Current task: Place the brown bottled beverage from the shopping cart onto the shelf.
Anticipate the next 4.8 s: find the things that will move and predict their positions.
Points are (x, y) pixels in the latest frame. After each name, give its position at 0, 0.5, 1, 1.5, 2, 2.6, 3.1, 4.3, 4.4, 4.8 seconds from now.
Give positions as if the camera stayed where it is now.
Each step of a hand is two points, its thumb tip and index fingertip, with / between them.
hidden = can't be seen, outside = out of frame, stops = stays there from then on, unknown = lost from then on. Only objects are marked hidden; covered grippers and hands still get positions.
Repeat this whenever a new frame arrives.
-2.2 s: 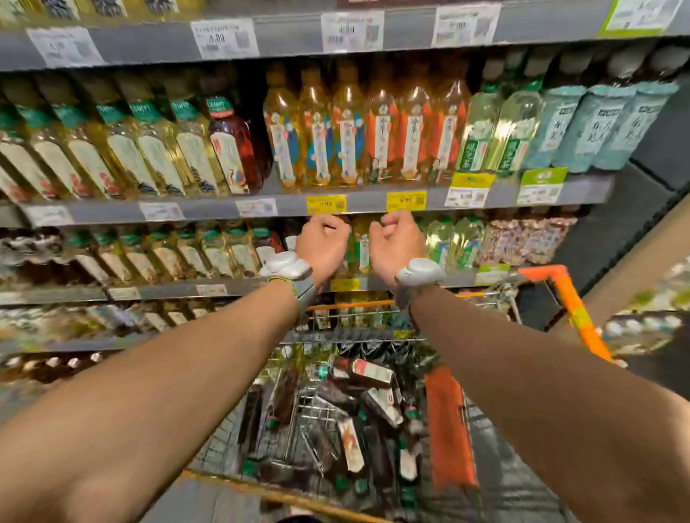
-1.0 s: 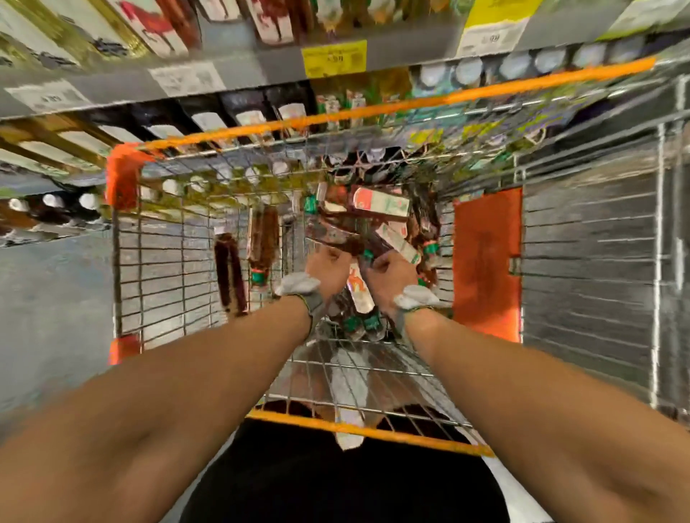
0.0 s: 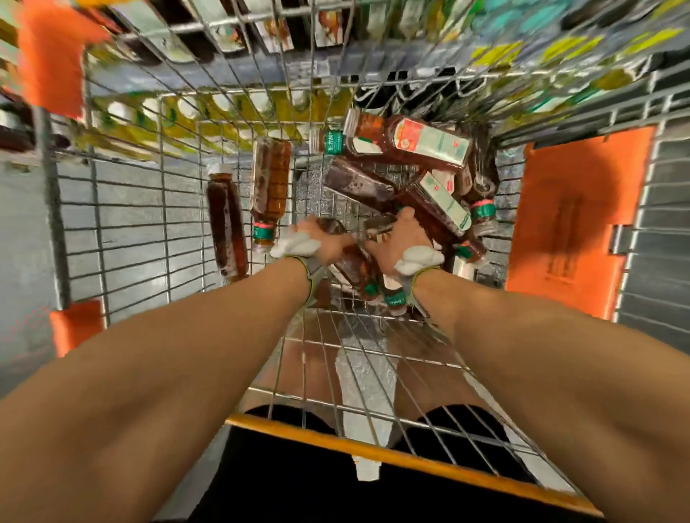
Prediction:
brown tea bottle with camel label: (350, 262) (357, 202) hidden hidden hidden hidden hidden hidden hidden hidden
brown tea bottle with camel label: (386, 259) (459, 201) hidden hidden hidden hidden hidden hidden hidden hidden
left hand: (362, 235)/(314, 225) (366, 145)/(268, 109) unknown
right hand: (363, 242)/(404, 217) (425, 202)/(472, 166) unknown

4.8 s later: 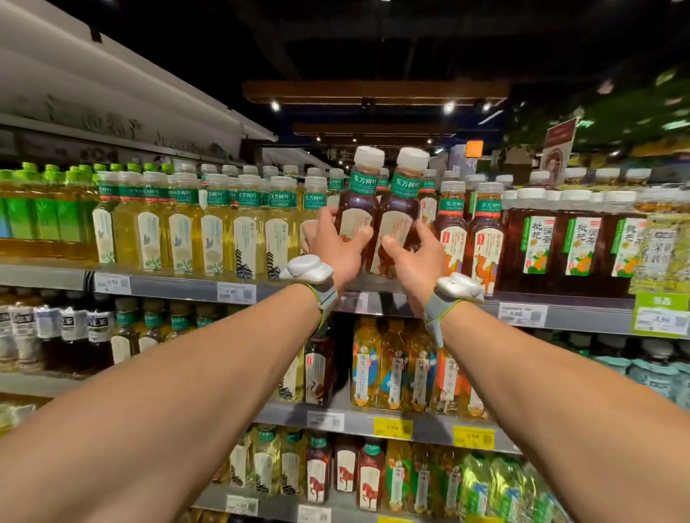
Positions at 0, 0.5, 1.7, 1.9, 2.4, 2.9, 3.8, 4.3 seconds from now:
brown tea bottle with camel label: (358, 210) (361, 226) (349, 226) (350, 223) (348, 221) (347, 230) stops
brown tea bottle with camel label: (398, 216) (396, 231) (381, 233) stops
left hand: (368, 229)/(342, 216) (364, 239)/(342, 220) (339, 250)/(361, 223) (335, 244)/(358, 222) (342, 240)/(356, 213) (353, 275)/(349, 263) outside outside
right hand: (385, 237)/(405, 220) (385, 246)/(400, 234) (375, 248)/(396, 241) (374, 249)/(398, 242) (373, 251)/(394, 248) (384, 275)/(392, 265) outside outside

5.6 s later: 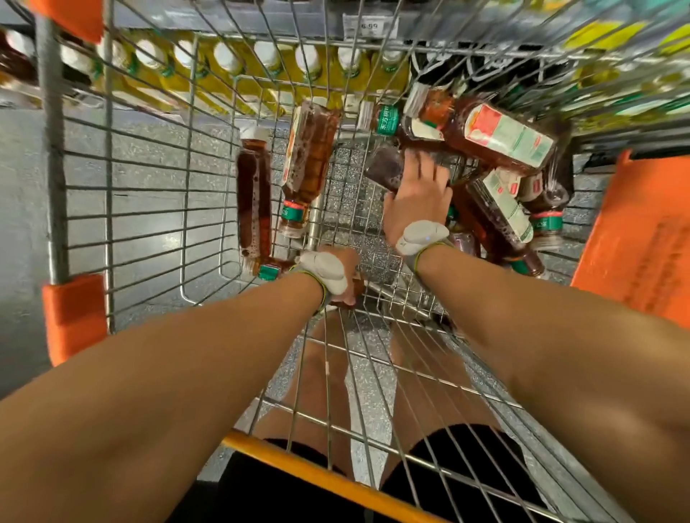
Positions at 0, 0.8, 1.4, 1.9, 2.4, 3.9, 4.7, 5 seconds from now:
brown tea bottle with camel label: (307, 280) (340, 217) hidden hidden hidden hidden hidden hidden
brown tea bottle with camel label: (395, 173) (467, 102) hidden hidden hidden hidden hidden hidden
left hand: (348, 294)/(349, 265) (395, 223)/(376, 162) unknown
right hand: (395, 191)/(413, 150) (428, 137)/(499, 119) unknown

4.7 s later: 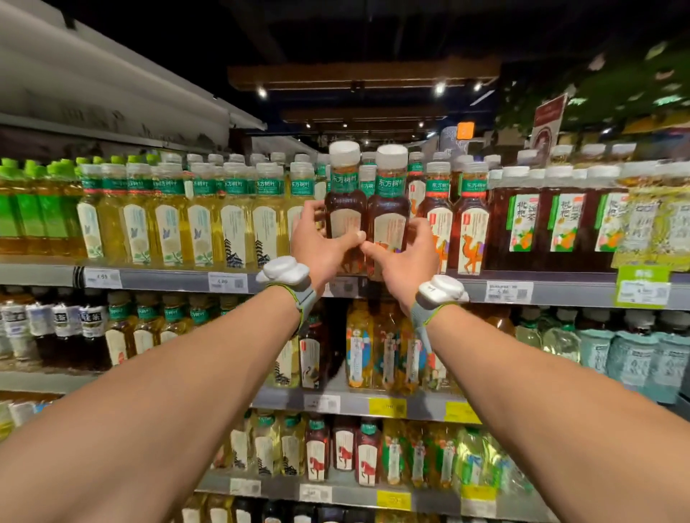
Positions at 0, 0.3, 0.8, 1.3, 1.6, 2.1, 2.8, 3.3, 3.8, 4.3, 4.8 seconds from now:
brown tea bottle with camel label: (389, 213) (383, 204) (374, 217) (368, 217) (366, 217) (366, 215) (365, 215) (365, 217) (362, 217) (363, 226) hidden
left hand: (362, 234)/(331, 209) (356, 224)/(328, 194) (348, 228)/(325, 200) (332, 206)/(320, 199) (328, 237)/(320, 196) (328, 242)/(318, 188) (320, 218)/(285, 185) (320, 217)/(287, 187) (305, 217)/(293, 202) (332, 291)/(326, 290) (370, 457)/(368, 462)
right hand: (361, 242)/(400, 223) (360, 227)/(393, 210) (352, 234)/(384, 226) (361, 236)/(376, 229) (357, 236)/(384, 229) (357, 238)/(386, 228) (334, 239)/(389, 225) (331, 238)/(388, 225) (353, 241)/(381, 241) (377, 297)/(386, 300) (395, 465)/(402, 483)

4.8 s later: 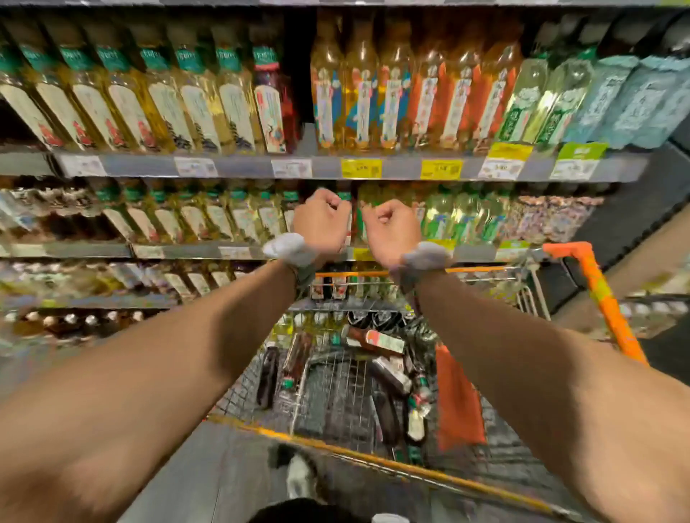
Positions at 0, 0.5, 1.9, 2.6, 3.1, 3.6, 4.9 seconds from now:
brown tea bottle with camel label: (391, 376) (391, 376) (401, 381) (387, 378) (381, 378) (385, 351) (337, 306)
brown tea bottle with camel label: (415, 423) (415, 423) (423, 415) (415, 409) (410, 407) (416, 357) (415, 306)
left hand: (340, 201)/(338, 207) (340, 275)/(336, 287) (397, 389)/(403, 369) (391, 387)/(377, 370) (386, 378)/(373, 376) (392, 340)/(375, 347) (336, 286)/(345, 302)
right hand: (365, 205)/(371, 219) (363, 292)/(364, 304) (411, 409)/(420, 399) (411, 412)/(421, 415) (400, 409)/(417, 412) (399, 353)/(428, 360) (447, 292)/(427, 296)

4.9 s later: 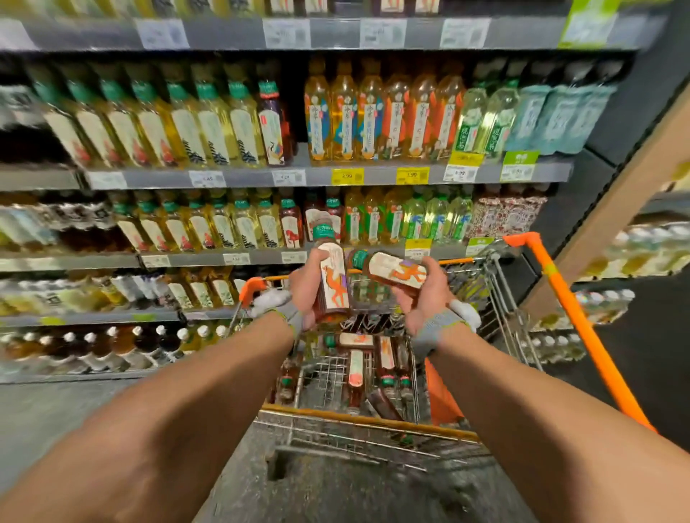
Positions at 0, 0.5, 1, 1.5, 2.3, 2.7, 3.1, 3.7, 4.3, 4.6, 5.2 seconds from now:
brown tea bottle with camel label: (331, 278) (264, 210) (297, 87) outside outside outside outside outside outside outside outside
brown tea bottle with camel label: (394, 270) (295, 205) (337, 85) outside outside outside outside outside outside outside outside
left hand: (330, 259)/(337, 275) (254, 182)/(274, 197) (308, 59)/(291, 75) outside outside outside outside outside outside outside (313, 128)/(319, 138)
right hand: (419, 259)/(404, 266) (302, 216)/(298, 217) (325, 113)/(331, 116) (328, 4)/(348, 14) outside outside outside outside outside outside (342, 133)/(343, 130)

